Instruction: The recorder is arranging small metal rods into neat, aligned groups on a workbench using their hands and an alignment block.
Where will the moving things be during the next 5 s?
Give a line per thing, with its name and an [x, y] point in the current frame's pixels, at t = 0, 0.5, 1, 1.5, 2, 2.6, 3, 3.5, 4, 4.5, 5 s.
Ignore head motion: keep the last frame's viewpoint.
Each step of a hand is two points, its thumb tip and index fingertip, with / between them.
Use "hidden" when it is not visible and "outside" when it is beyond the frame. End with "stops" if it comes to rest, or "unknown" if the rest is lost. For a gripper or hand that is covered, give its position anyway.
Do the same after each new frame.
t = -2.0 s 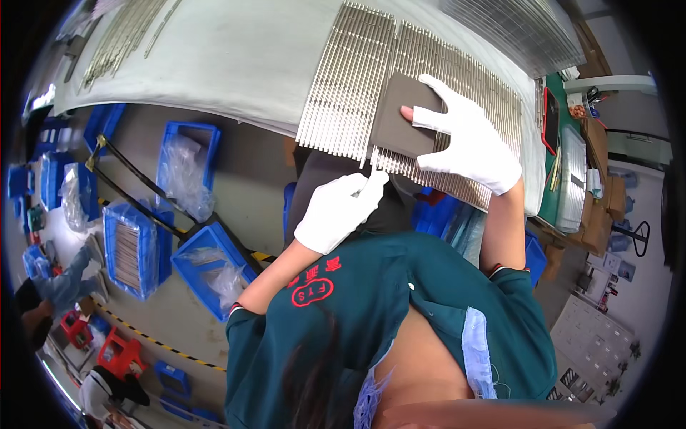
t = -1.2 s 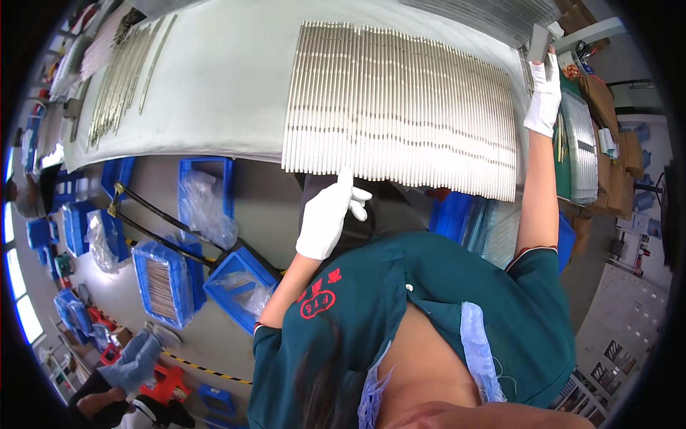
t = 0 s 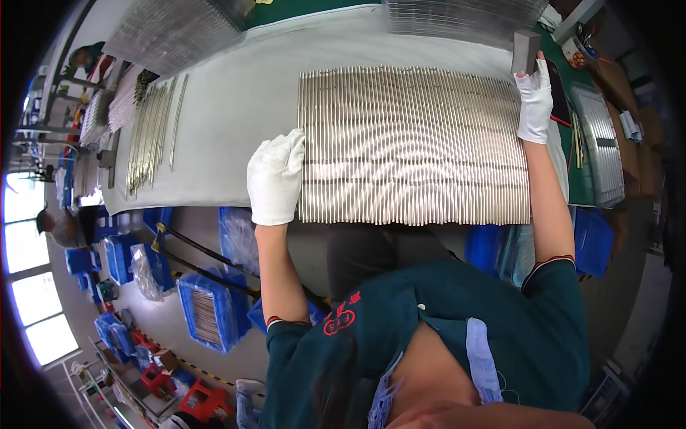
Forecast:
dark gray alignment block: [525, 51] [543, 53] [544, 51] [542, 51] [542, 50] [546, 49] [544, 48] [541, 48] [542, 50] [539, 50] [534, 50]
batch of shiny metal rods: [413, 145] [409, 143] [409, 143] [409, 143] [410, 145] [406, 139] [406, 138] [401, 139] [399, 140] [395, 142] [392, 145]
left hand: [300, 142]/[298, 133] [210, 157]/[222, 138] [296, 213]/[296, 187] [313, 216]/[306, 184] [366, 207]/[336, 151] [335, 129]/[346, 108] [333, 128]/[342, 109] [317, 144]/[323, 123] [366, 222]/[343, 173] [350, 219]/[327, 178] [418, 241]/[406, 187]
right hand: [512, 68]/[533, 54] [538, 65]/[549, 57] [540, 65]/[547, 58] [536, 63]/[548, 56] [536, 64]/[546, 57] [541, 64]/[549, 57] [539, 62]/[548, 55] [536, 61]/[545, 55] [538, 64]/[544, 57] [533, 65]/[542, 57] [527, 62]/[541, 56]

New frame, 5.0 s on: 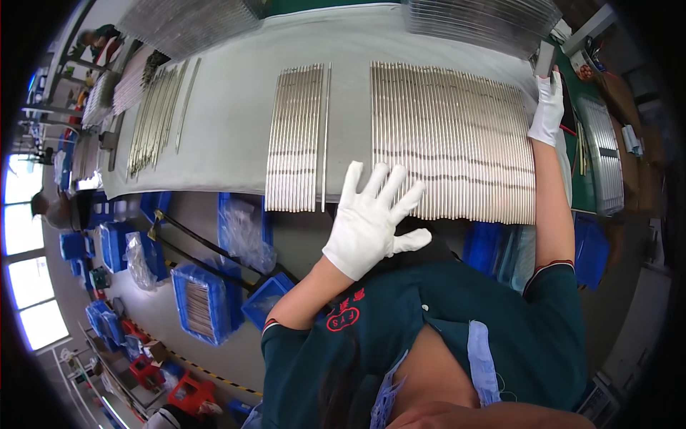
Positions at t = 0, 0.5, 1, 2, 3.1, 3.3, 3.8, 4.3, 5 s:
dark gray alignment block: [544, 59] [544, 60] [540, 58] hidden [534, 71] [536, 68] [540, 59] [516, 67] [495, 124]
batch of shiny metal rods: [405, 139] [411, 141] [407, 144] [421, 133] [409, 136] [399, 139] [408, 142] [403, 141] [401, 144]
left hand: [427, 236]/[418, 181] [386, 232]/[373, 184] [418, 246]/[426, 206] [429, 235]/[445, 200] [411, 232]/[422, 194] [391, 231]/[397, 192] [426, 239]/[438, 200] [416, 225]/[414, 188] [432, 202]/[448, 174]
right hand: [537, 70]/[550, 65] [535, 71]/[552, 65] [536, 72]/[548, 65] [516, 68]/[543, 57] [527, 69]/[544, 63] [533, 70]/[547, 63] [535, 67]/[550, 61] [514, 80]/[529, 58] [503, 129]/[512, 94]

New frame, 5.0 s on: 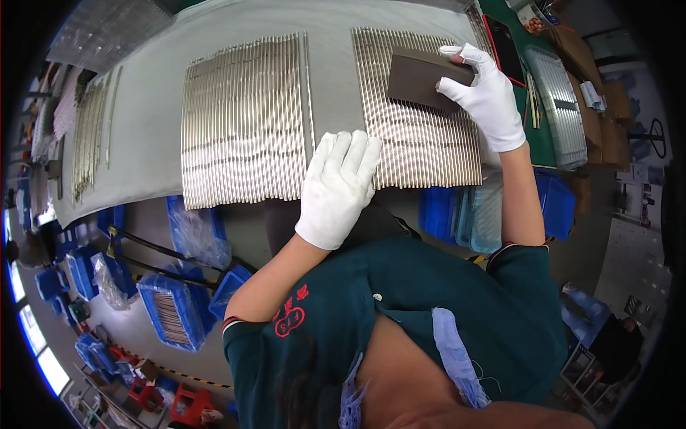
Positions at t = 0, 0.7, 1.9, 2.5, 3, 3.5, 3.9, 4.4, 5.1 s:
dark gray alignment block: [427, 80] [400, 103] [501, 38] hidden hidden [480, 31] [483, 28] hidden hidden
batch of shiny metal rods: [322, 116] [321, 121] [349, 113] [340, 113] [347, 114] [338, 111] [351, 107] [340, 107] [352, 116]
left hand: [361, 173]/[373, 140] [361, 174]/[373, 138] [371, 186]/[345, 116] [343, 197]/[327, 120] [369, 223]/[378, 163] [343, 223]/[338, 165] [375, 221]/[382, 163] [362, 217]/[356, 153] [361, 217]/[359, 159]
right hand: [436, 84]/[443, 47] [416, 117]/[388, 85] [487, 26]/[514, 19] [478, 18]/[506, 10] [473, 18]/[502, 8] [478, 19]/[502, 10] [482, 21]/[508, 15] [471, 17]/[502, 10] [467, 17]/[496, 9]

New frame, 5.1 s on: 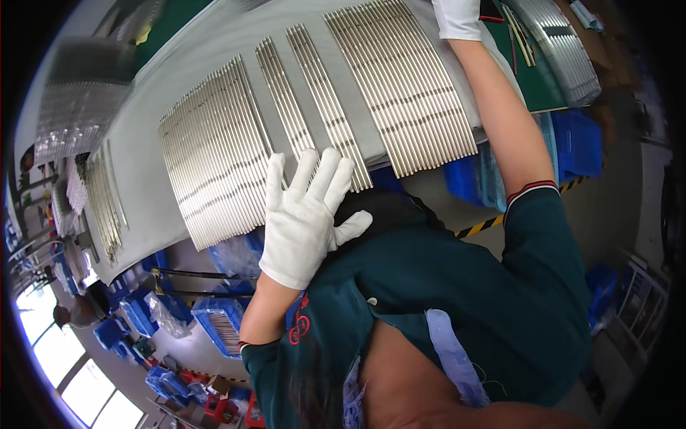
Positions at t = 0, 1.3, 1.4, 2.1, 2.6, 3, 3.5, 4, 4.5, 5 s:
batch of shiny metal rods: [322, 116] [330, 106] [329, 105] [331, 105] [321, 110] [319, 108] [327, 110] [327, 108] [322, 106] [319, 103]
left hand: [362, 215]/[341, 158] [401, 204]/[403, 153] [395, 205]/[396, 154] [399, 206]/[409, 162] [352, 199]/[333, 138] [390, 203]/[385, 134] [426, 191]/[426, 121] [398, 200]/[391, 129] [415, 205]/[420, 154] [405, 210]/[406, 155]

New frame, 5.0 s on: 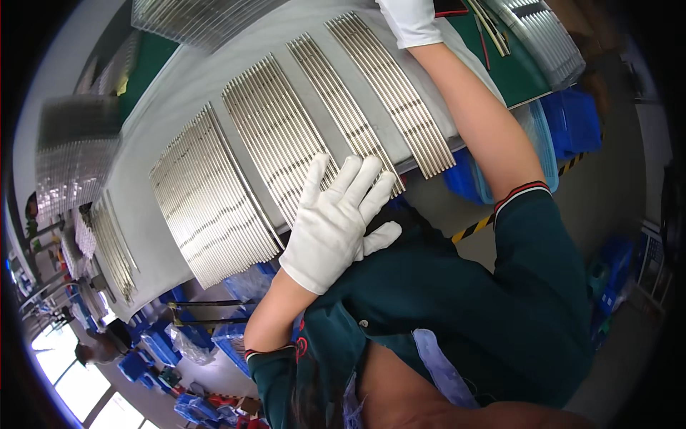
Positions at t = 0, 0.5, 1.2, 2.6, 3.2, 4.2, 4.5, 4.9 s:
batch of shiny metal rods: [292, 137] [294, 137] [300, 139] [293, 134] [300, 134] [292, 135] [298, 142] [257, 167]
left hand: [392, 229]/[385, 175] [397, 228]/[382, 174] [439, 212]/[443, 152] [403, 206]/[393, 126] [402, 223]/[384, 150] [394, 218]/[377, 156] [373, 225]/[343, 171] [316, 251]/[273, 217]

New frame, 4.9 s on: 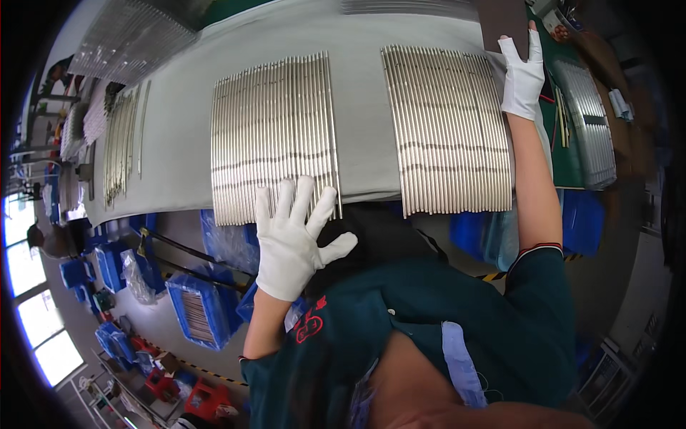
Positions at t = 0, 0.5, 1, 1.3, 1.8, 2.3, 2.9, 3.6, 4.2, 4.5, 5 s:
batch of shiny metal rods: [332, 134] [345, 132] [332, 133] [349, 137] [362, 135] [355, 133] [311, 142] [317, 133] [306, 138] [322, 140] [344, 134]
left hand: [345, 237]/[328, 186] [381, 244]/[374, 195] [365, 243]/[353, 200] [351, 199]/[331, 155] [374, 164]/[374, 132] [382, 210]/[359, 153] [387, 237]/[369, 176] [374, 243]/[355, 191] [353, 242]/[329, 195] [337, 224]/[303, 163] [380, 231]/[370, 174]

